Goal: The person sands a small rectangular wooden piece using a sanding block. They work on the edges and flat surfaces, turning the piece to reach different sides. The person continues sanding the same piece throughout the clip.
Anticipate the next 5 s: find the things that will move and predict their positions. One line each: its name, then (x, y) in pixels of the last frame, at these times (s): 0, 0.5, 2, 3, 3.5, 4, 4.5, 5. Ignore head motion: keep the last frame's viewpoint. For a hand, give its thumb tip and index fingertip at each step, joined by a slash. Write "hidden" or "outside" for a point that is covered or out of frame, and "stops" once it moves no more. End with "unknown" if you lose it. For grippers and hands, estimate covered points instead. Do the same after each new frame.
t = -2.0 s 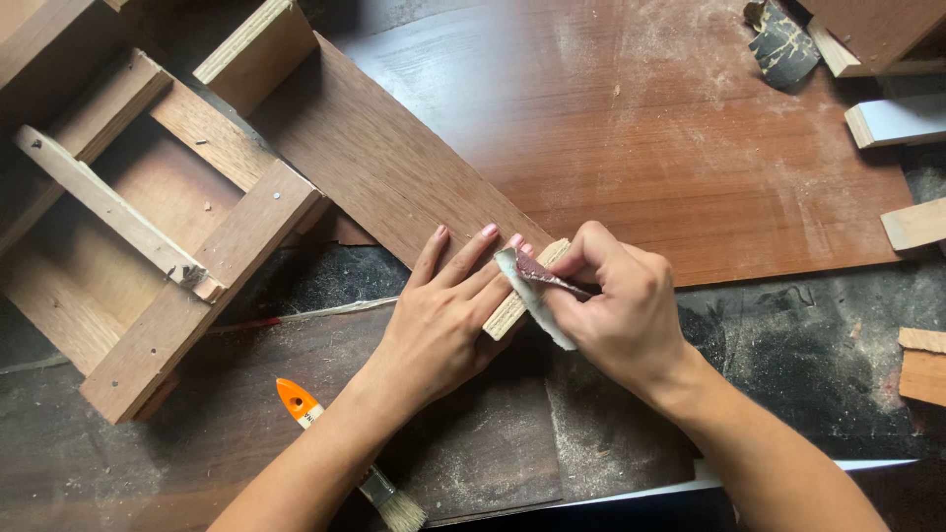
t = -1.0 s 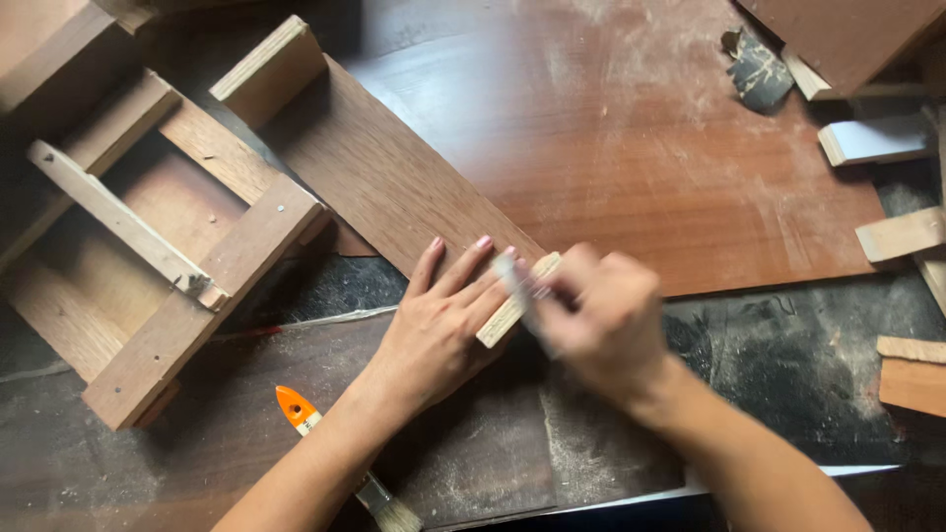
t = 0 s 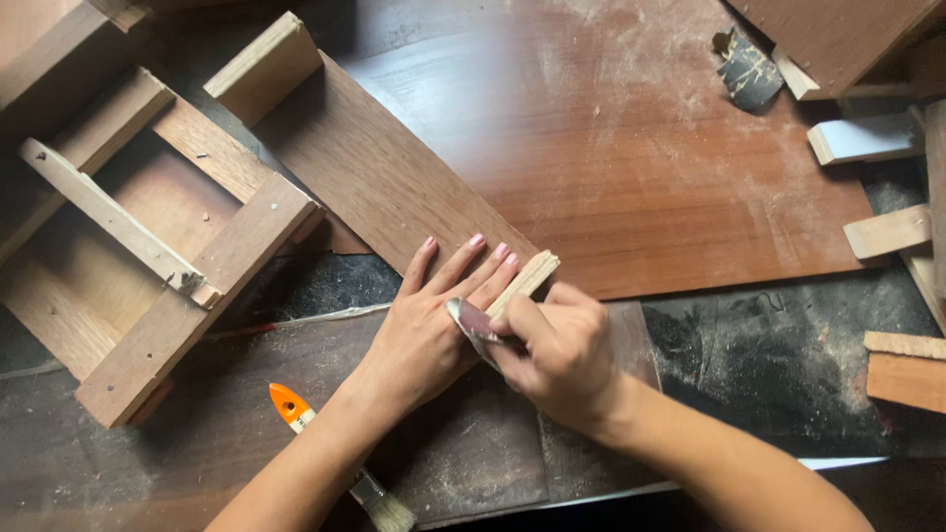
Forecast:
plywood board with two upright end blocks: (384, 177) (380, 182) (387, 176) (401, 170) (413, 169) (423, 168) stops
maroon sandpaper with white backing: (476, 327) (518, 283) (501, 292) (571, 233) (538, 275) (527, 290) (510, 313) (532, 307)
left hand: (490, 329)/(519, 261) (502, 337)/(517, 258) (495, 341)/(518, 264) (488, 330)/(516, 266) (484, 321)/(483, 281) (497, 334)/(487, 304) stops
right hand: (496, 316)/(521, 325) (512, 283)/(525, 274) (501, 292)/(530, 296) (572, 219)/(603, 228) (542, 258)/(537, 265) (538, 273)/(525, 278) (491, 343)/(510, 294) (509, 337)/(536, 288)

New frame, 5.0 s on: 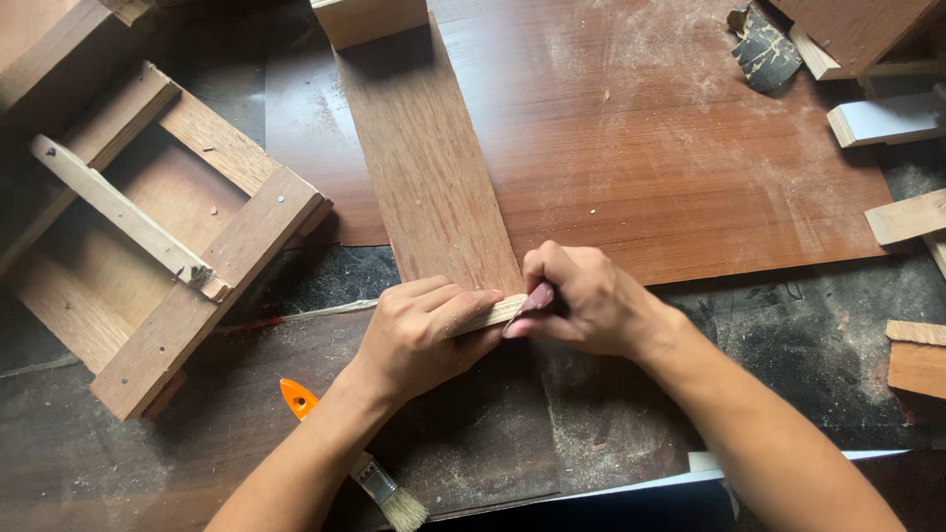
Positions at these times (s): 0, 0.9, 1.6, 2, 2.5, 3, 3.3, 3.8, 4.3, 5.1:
plywood board with two upright end blocks: (426, 163) (448, 164) (453, 160) (460, 162) (467, 165) (413, 155) (411, 159) (409, 161) (410, 157) (420, 156)
maroon sandpaper with white backing: (537, 300) (516, 326) (515, 334) (514, 338) (519, 290) (521, 262) (521, 264) (504, 282) (509, 281) (522, 285)
left hand: (499, 332)/(496, 301) (496, 352)/(484, 331) (491, 349)/(490, 324) (490, 349)/(494, 322) (493, 352)/(495, 327) (479, 325)/(472, 296) (480, 324)/(471, 295) (480, 323)/(471, 296) (480, 322)/(464, 295) (487, 312)/(473, 290)
right hand: (514, 330)/(541, 281) (494, 312)/(530, 307) (497, 311)/(544, 322) (493, 319)/(534, 326) (507, 249)/(523, 299) (527, 258)/(547, 238) (534, 324)/(519, 248) (530, 296)/(520, 302) (514, 300)/(476, 275) (514, 305)/(493, 275)

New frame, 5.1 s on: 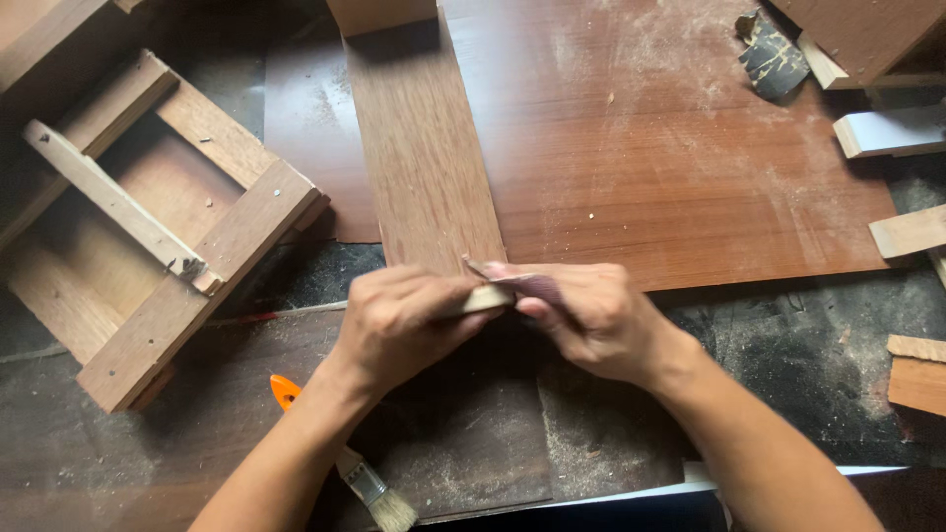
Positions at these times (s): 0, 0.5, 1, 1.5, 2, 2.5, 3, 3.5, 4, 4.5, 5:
plywood board with two upright end blocks: (421, 151) (414, 150) (427, 154) (383, 148) (410, 149) (420, 148) (376, 153) (411, 158) (378, 157) (403, 161) (448, 161)
maroon sandpaper with white backing: (520, 284) (503, 274) (510, 281) (513, 286) (492, 272) (490, 284) (502, 281) (500, 279) (546, 242) (527, 297) (524, 339)
left hand: (484, 310)/(471, 287) (482, 306)/(468, 285) (488, 317)/(471, 295) (467, 293)/(450, 271) (483, 315)/(466, 291) (483, 315)/(467, 300) (468, 298)/(450, 276) (491, 312)/(471, 304) (475, 304)/(457, 282) (478, 321)/(466, 295) (498, 357)/(485, 320)
right hand: (511, 303)/(491, 273) (502, 289)/(482, 261) (508, 298)/(486, 272) (508, 308)/(501, 276) (493, 292)/(469, 264) (487, 305)/(466, 270) (499, 303)/(483, 261) (497, 305)/(472, 261) (564, 239)/(540, 241) (602, 295)/(512, 293) (481, 362)/(490, 287)

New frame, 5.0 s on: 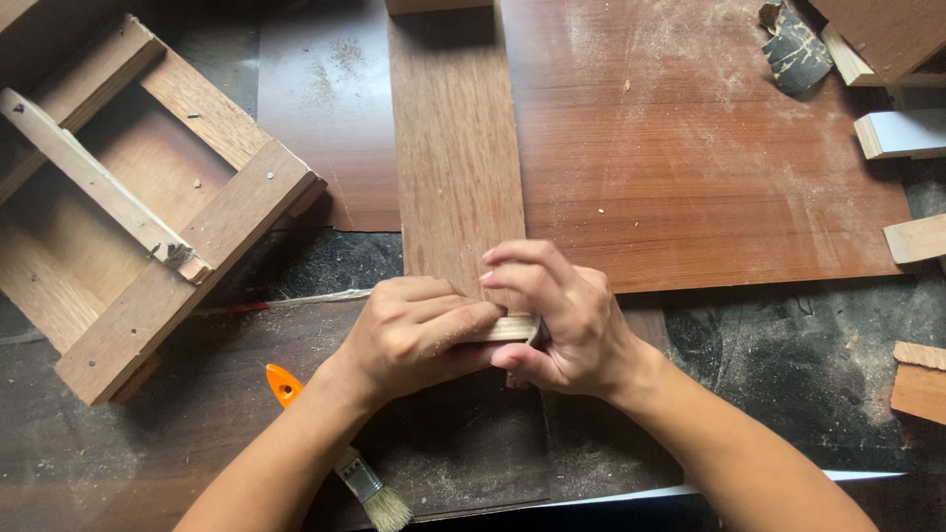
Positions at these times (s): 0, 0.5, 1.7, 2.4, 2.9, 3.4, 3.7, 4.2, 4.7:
plywood board with two upright end blocks: (458, 151) (483, 164) (478, 160) (479, 160) (495, 164) (517, 177) (510, 172) (503, 168) (465, 153)
maroon sandpaper with white backing: (532, 337) (545, 366) (513, 378) (523, 361) (516, 396) (545, 361) (567, 382) (575, 315) (539, 315)
left hand: (503, 353)/(492, 316) (514, 366)/(502, 341) (510, 359)/(503, 339) (517, 352)/(496, 342) (508, 368)/(498, 352) (523, 382)/(514, 363) (520, 376)/(519, 351) (519, 376)/(522, 344) (515, 349)/(511, 314)
right hand: (489, 360)/(498, 282) (505, 320)/(563, 327) (479, 347)/(508, 301) (494, 328)/(499, 303) (462, 383)/(486, 309) (502, 388)/(493, 309) (527, 344)/(510, 307) (588, 261)/(572, 277) (516, 281)/(537, 280)

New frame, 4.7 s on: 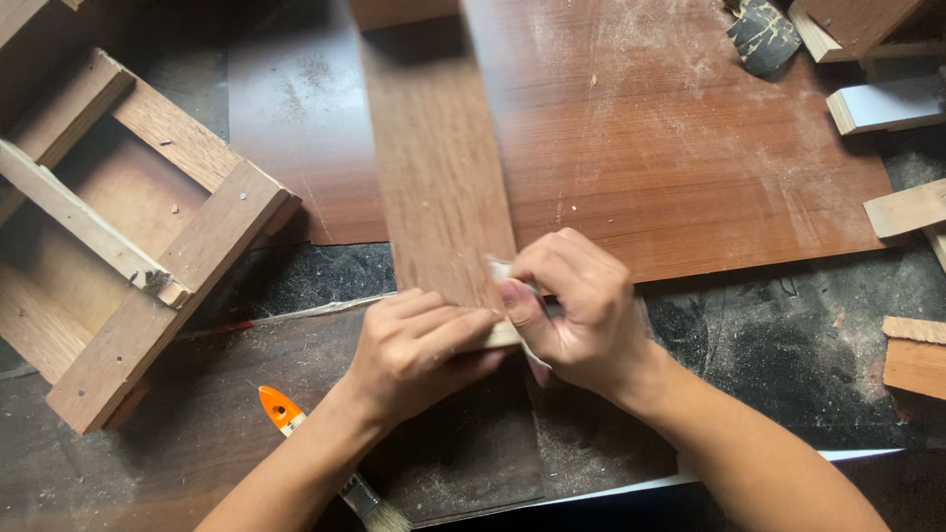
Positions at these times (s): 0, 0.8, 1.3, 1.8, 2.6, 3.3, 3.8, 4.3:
plywood board with two upright end blocks: (436, 160) (376, 154) (375, 154) (344, 140) (397, 152) (338, 143) (369, 147) (373, 145)
maroon sandpaper with white backing: (520, 318) (482, 282) (487, 287) (483, 278) (478, 286) (471, 289) (461, 282) (537, 248)
left hand: (500, 353)/(492, 318) (473, 307)/(461, 279) (471, 300)/(456, 274) (455, 287)/(439, 261) (482, 321)/(467, 294) (448, 284)/(433, 260) (472, 309)/(457, 284) (458, 299)/(435, 273)
right hand: (494, 286)/(518, 282) (474, 301)/(463, 228) (473, 311)/(465, 233) (471, 313)/(469, 217) (465, 320)/(461, 221) (471, 324)/(457, 231) (468, 327)/(450, 236) (548, 266)/(538, 225)

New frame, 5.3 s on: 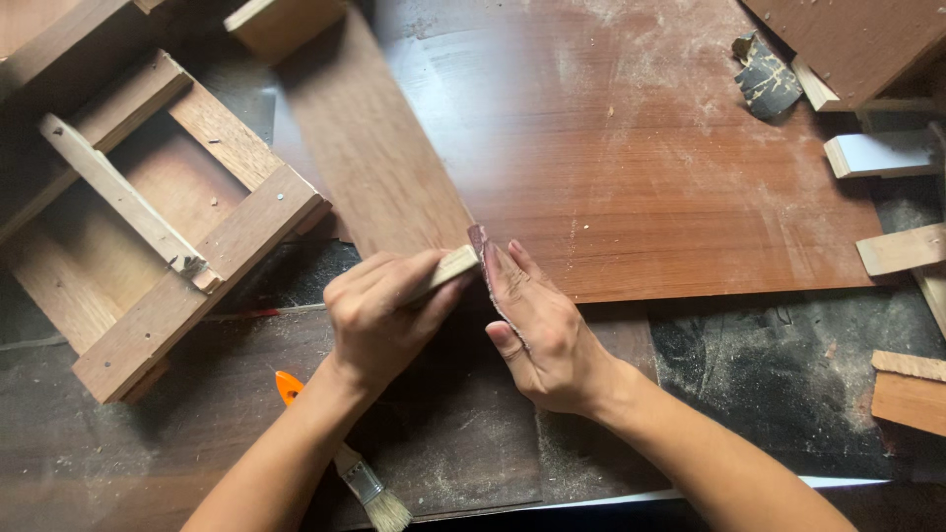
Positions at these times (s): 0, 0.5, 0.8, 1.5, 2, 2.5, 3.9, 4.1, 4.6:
plywood board with two upright end blocks: (370, 148) (370, 152) (391, 162) (366, 161) (379, 156) (459, 166) (379, 157) (381, 159) (402, 164)
maroon sandpaper with white backing: (489, 278) (493, 287) (493, 273) (488, 278) (535, 261) (550, 265) (523, 244) (522, 235) (497, 263)
left hand: (464, 283)/(447, 256) (456, 282)/(442, 255) (479, 308)/(463, 283) (466, 298)/(450, 272) (463, 291)/(446, 265) (491, 337)/(469, 300) (485, 288)/(447, 279) (488, 291)/(450, 282) (486, 319)/(464, 290)
right hand: (495, 319)/(489, 239) (498, 323)/(488, 242) (501, 311)/(486, 239) (487, 325)/(481, 241) (576, 279)/(544, 255) (580, 284)/(551, 250) (523, 273)/(529, 206) (526, 263)/(524, 203) (481, 311)/(473, 251)

